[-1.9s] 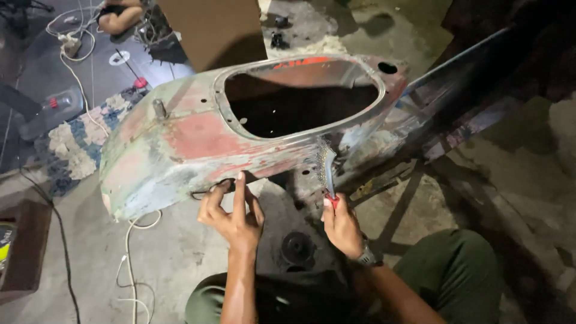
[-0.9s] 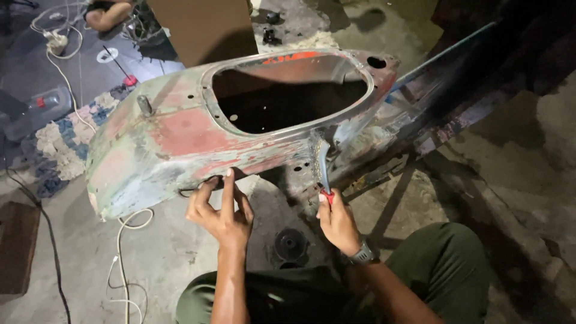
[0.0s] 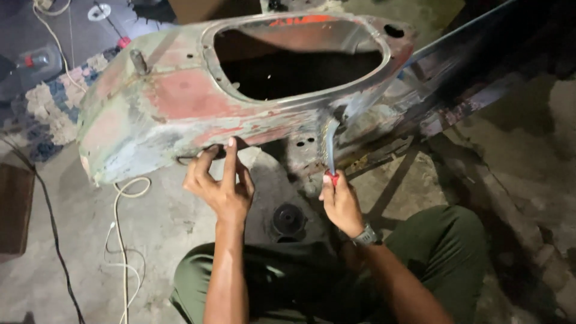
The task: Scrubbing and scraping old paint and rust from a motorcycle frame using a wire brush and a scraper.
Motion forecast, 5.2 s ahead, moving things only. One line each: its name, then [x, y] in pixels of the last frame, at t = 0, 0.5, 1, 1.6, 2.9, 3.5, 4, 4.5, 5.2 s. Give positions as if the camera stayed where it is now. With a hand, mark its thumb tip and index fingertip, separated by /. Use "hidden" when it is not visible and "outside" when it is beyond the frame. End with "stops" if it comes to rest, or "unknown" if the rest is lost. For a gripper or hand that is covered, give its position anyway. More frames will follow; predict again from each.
wire brush with red handle: [330, 162] [336, 157] [334, 159] [333, 158] [331, 160] [334, 159] [344, 156] [350, 156] [334, 171]
left hand: [233, 155]/[236, 140] [234, 153]/[235, 137] [234, 154]/[235, 140] [234, 153]/[236, 140] [232, 154]/[236, 140] [235, 159]/[238, 147] [229, 163]/[194, 155] [232, 160]/[186, 159] [268, 161]/[258, 158]
right hand: [326, 179]/[325, 184] [330, 174]/[328, 178] [330, 178]/[328, 181] [329, 178]/[327, 174] [327, 177]/[326, 174] [329, 176]/[329, 170] [344, 169]/[350, 159] [351, 166]/[357, 156] [342, 183]/[352, 181]

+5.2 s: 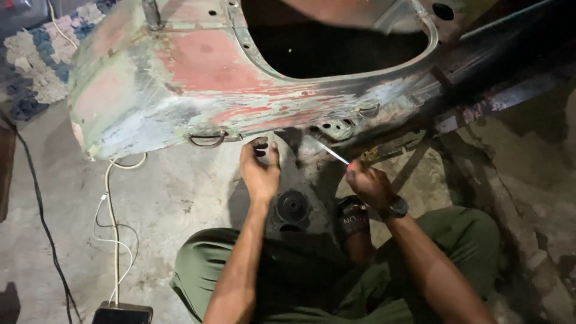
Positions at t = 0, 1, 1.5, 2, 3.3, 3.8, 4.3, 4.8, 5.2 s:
wire brush with red handle: [340, 159] [341, 164] [344, 160] [354, 152] [364, 154] [359, 154] [355, 152] [370, 152] [363, 153]
left hand: [275, 145]/[265, 141] [263, 139]/[261, 143] [266, 139]/[264, 141] [270, 140]/[258, 133] [276, 141]/[272, 145] [278, 139]/[264, 138] [273, 140]/[269, 140] stops
right hand: [348, 173]/[357, 172] [352, 177]/[359, 177] [361, 165]/[366, 171] [360, 163]/[372, 159] [375, 161]/[384, 157] [366, 162]/[378, 161] [365, 161]/[376, 159] [379, 158]/[396, 160] [371, 159]/[385, 162]

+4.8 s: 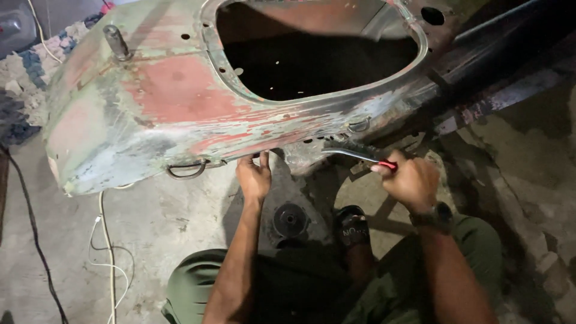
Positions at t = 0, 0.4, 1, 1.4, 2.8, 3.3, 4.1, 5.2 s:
wire brush with red handle: [367, 159] [360, 160] [370, 161] [355, 160] [365, 152] [360, 154] [367, 152] [366, 153]
right hand: [377, 165]/[395, 167] [369, 166]/[384, 168] [376, 168]/[390, 167] [363, 169]/[376, 171] [385, 158]/[388, 150] [369, 158]/[379, 149] [372, 154]/[388, 148] [379, 158]/[388, 154]

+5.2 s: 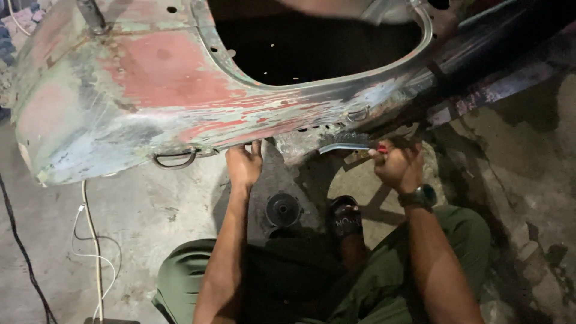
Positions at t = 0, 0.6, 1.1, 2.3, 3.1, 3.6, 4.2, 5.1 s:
wire brush with red handle: [362, 147] [356, 148] [340, 149] [333, 160] [298, 174] [304, 175] [304, 175] [307, 169]
right hand: [374, 152]/[383, 148] [365, 155]/[376, 154] [347, 153]/[362, 149] [339, 169]/[346, 182] [314, 200]/[315, 198] [307, 191]/[311, 198] [307, 192]/[317, 196] [312, 187]/[316, 198]

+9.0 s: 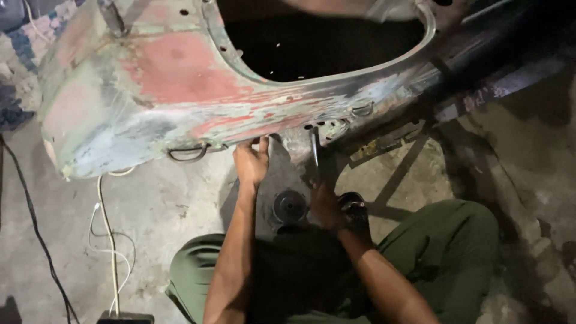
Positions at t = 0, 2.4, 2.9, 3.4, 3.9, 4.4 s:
wire brush with red handle: [317, 164] [312, 168] [306, 175] [321, 181] [316, 171] [326, 165]
left hand: [264, 139]/[264, 142] [260, 140]/[261, 144] [261, 138]/[258, 139] [259, 138]/[256, 141] [258, 139]/[255, 143] [252, 140]/[251, 143]
right hand: [313, 191]/[318, 192] [308, 193]/[310, 192] [302, 196]/[308, 194] [318, 193]/[306, 207] [313, 176]/[303, 187] [328, 172]/[314, 189]

